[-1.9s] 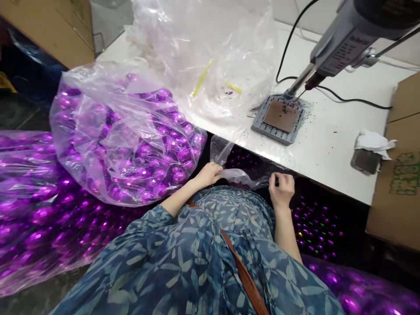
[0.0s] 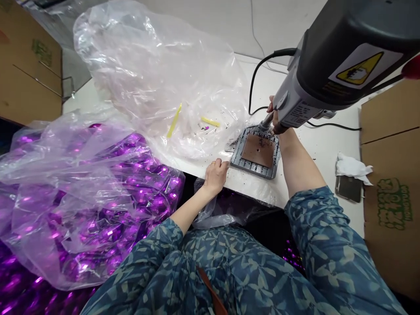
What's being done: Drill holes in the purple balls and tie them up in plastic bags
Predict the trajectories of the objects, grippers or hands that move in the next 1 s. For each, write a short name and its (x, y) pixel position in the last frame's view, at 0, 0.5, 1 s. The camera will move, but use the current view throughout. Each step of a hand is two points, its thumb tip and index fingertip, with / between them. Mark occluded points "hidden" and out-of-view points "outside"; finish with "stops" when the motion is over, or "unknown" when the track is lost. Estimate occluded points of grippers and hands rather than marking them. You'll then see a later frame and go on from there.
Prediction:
left hand: (224, 168)/(226, 165) (223, 207)/(231, 210) (213, 189)/(211, 193)

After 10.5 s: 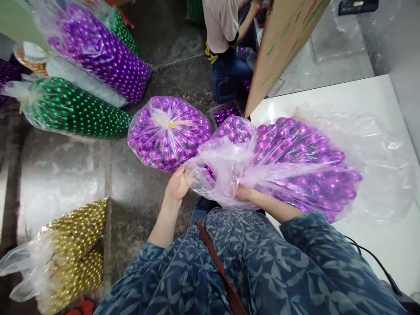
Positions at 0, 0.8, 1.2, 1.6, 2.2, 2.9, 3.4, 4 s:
clear plastic collecting bag for purple balls: (289, 168) (291, 171) (291, 174) (292, 176) (260, 181) (258, 193) (256, 183) (251, 179)
large open bag of purple balls: (220, 153) (223, 155) (228, 156) (229, 156) (230, 157) (228, 156) (224, 160) (220, 162)
left hand: (187, 167)/(189, 165) (197, 165)/(198, 172) (199, 159)/(199, 169) (202, 151)/(201, 162) (251, 168)/(242, 144) (224, 164)/(230, 164) (229, 195)/(231, 202) (211, 179)/(206, 172)

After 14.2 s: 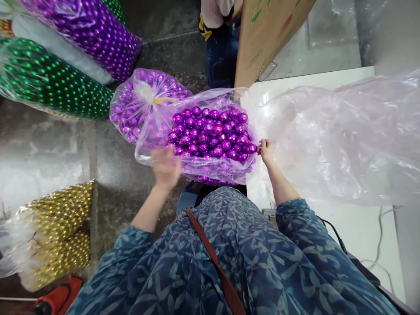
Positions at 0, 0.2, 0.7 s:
left hand: (184, 161)/(178, 149) (225, 173)/(228, 159) (214, 176)/(212, 179)
right hand: (260, 137)/(258, 143) (264, 131)/(259, 138) (314, 129)/(296, 138)

